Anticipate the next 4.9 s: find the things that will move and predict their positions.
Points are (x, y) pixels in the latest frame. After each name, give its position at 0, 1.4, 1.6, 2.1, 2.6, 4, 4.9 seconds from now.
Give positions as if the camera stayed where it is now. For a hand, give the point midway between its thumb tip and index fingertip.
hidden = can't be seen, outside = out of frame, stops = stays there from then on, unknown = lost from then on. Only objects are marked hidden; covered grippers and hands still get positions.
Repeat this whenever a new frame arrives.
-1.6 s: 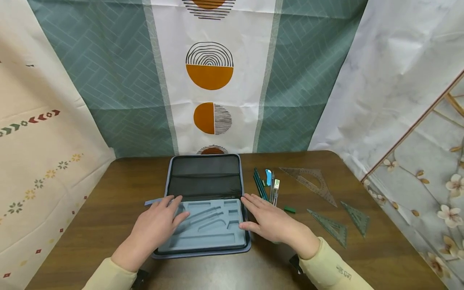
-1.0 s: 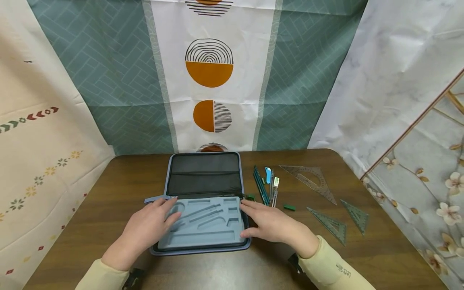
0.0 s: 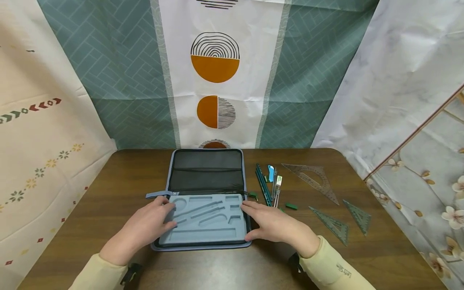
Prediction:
blue zippered geometry case: (205, 198) (216, 188) stops
left hand: (173, 217) (187, 207) (186, 207) (183, 208) (181, 214) stops
right hand: (241, 223) (249, 209) (248, 209) (245, 210) (245, 210) (260, 193) (253, 191)

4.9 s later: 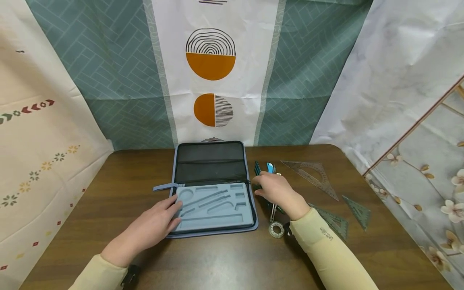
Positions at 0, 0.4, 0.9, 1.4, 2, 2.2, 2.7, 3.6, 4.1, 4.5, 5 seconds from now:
small green L-shaped compass attachment: (257, 188) (257, 189) hidden hidden (256, 195) (252, 194) (240, 200) (238, 204) stops
right hand: (252, 190) (253, 193) (254, 194) (255, 194) (258, 195) (253, 194) (243, 200) (240, 204) stops

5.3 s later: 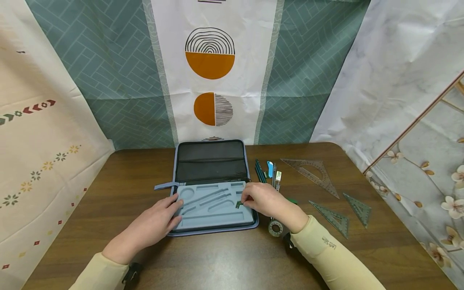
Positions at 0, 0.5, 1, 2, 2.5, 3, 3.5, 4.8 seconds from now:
right hand: (242, 205) (243, 206) (245, 199) (257, 188) (260, 191) (262, 194) stops

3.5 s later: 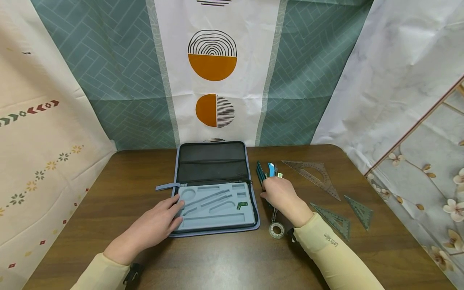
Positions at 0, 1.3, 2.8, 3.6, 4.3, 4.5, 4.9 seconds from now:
dark green pencil: (260, 179) (259, 180) (241, 183) (214, 205) (209, 215) stops
right hand: (262, 196) (262, 197) (255, 192) (232, 208) (223, 216) stops

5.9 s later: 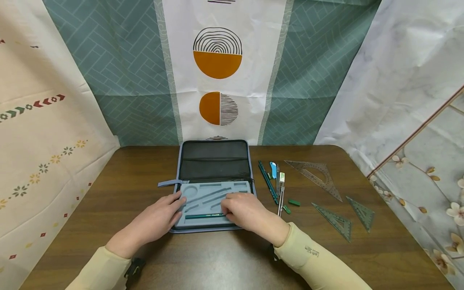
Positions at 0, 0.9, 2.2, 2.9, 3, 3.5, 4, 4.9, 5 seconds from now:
dark green pencil: (268, 183) (268, 183) (268, 183) (263, 176) (263, 176) (260, 178) (258, 182) (227, 190) (224, 192)
right hand: (225, 215) (238, 190) (268, 192) (269, 192) (269, 192) (268, 193) (273, 192) (251, 195) (247, 198)

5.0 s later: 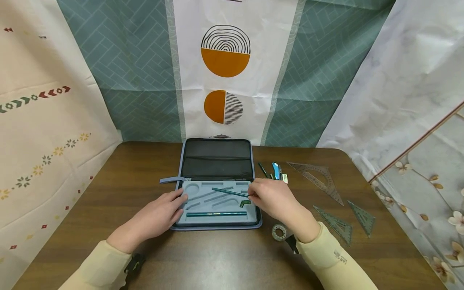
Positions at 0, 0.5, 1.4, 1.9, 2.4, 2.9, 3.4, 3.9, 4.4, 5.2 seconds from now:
dark green pencil: (233, 193) (212, 213) (213, 213) stops
right hand: (250, 198) (232, 215) (225, 217) (224, 217) (224, 218) (224, 218) (229, 210) (242, 192) (265, 186) (273, 188)

